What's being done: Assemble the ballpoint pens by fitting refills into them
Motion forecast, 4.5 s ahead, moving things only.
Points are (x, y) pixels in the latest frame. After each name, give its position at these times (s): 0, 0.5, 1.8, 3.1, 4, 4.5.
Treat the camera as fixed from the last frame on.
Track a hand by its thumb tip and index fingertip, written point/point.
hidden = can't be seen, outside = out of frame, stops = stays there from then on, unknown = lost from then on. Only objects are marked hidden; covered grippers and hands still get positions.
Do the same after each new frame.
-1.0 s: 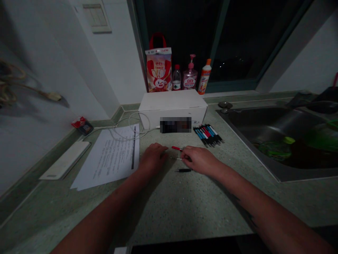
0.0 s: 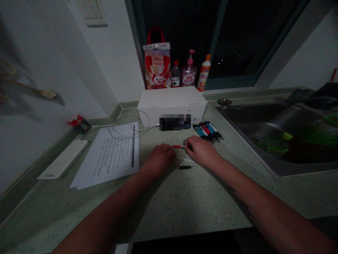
red pen barrel: (179, 147) (182, 139) (176, 149) (184, 141) stops
thin white pen refill: (183, 159) (173, 141) hidden (174, 141) stops
black pen grip tip: (184, 167) (184, 167) (184, 167) (174, 152) (166, 144) (171, 153)
left hand: (173, 157)/(174, 159) (161, 146)/(168, 144) (166, 150)/(171, 146) (170, 154)/(174, 153) (162, 146)/(167, 145) (166, 154)/(170, 153)
right hand: (187, 147)/(186, 147) (190, 142)/(186, 141) (182, 151)/(176, 149) (187, 144)/(183, 142) (187, 144)/(183, 144) (189, 144)/(186, 143)

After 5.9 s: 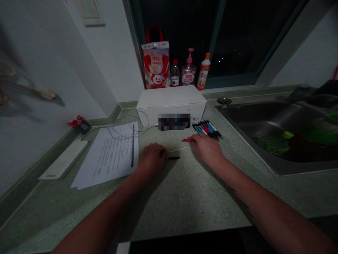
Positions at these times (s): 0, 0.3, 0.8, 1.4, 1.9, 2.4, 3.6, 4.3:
red pen barrel: (188, 140) (183, 143) (177, 147) (176, 147) (176, 147) (178, 144) (187, 136) (178, 146)
thin white pen refill: (177, 150) (177, 150) (177, 150) (177, 150) (177, 150) (177, 150) (172, 137) (170, 146)
left hand: (163, 153)/(165, 154) (161, 149)/(161, 150) (165, 149)/(167, 150) (166, 148)/(168, 149) (167, 148)/(169, 147) (168, 150)/(169, 143) (160, 144)/(166, 143) (163, 145)/(167, 145)
right hand: (195, 141)/(191, 141) (188, 143)/(185, 143) (182, 148)/(179, 147) (181, 149)/(177, 147) (180, 150)/(175, 147) (180, 148)/(177, 145) (191, 140)/(187, 137) (182, 148)/(177, 146)

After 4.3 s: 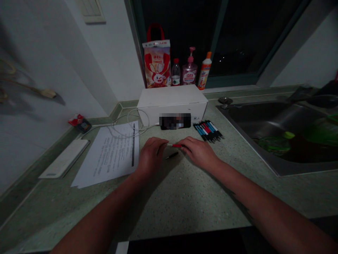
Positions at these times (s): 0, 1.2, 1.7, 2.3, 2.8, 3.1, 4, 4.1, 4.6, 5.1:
thin white pen refill: (171, 145) (174, 139) (173, 144) (174, 145) hidden hidden hidden hidden hidden hidden
black pen grip tip: (172, 155) (172, 155) (166, 144) (165, 146) (167, 149) stops
left hand: (164, 145)/(168, 145) (172, 156)/(174, 156) (164, 146)/(169, 142) (165, 148)/(170, 146) (168, 152)/(174, 148) stops
right hand: (183, 148)/(178, 146) (188, 145)/(177, 138) (188, 147)/(177, 143) (189, 148)/(176, 144) (184, 150)/(173, 146) (181, 150)/(174, 148) (179, 151)/(173, 151) (178, 152)/(173, 150) (178, 154)/(175, 149) (178, 153)/(176, 148)

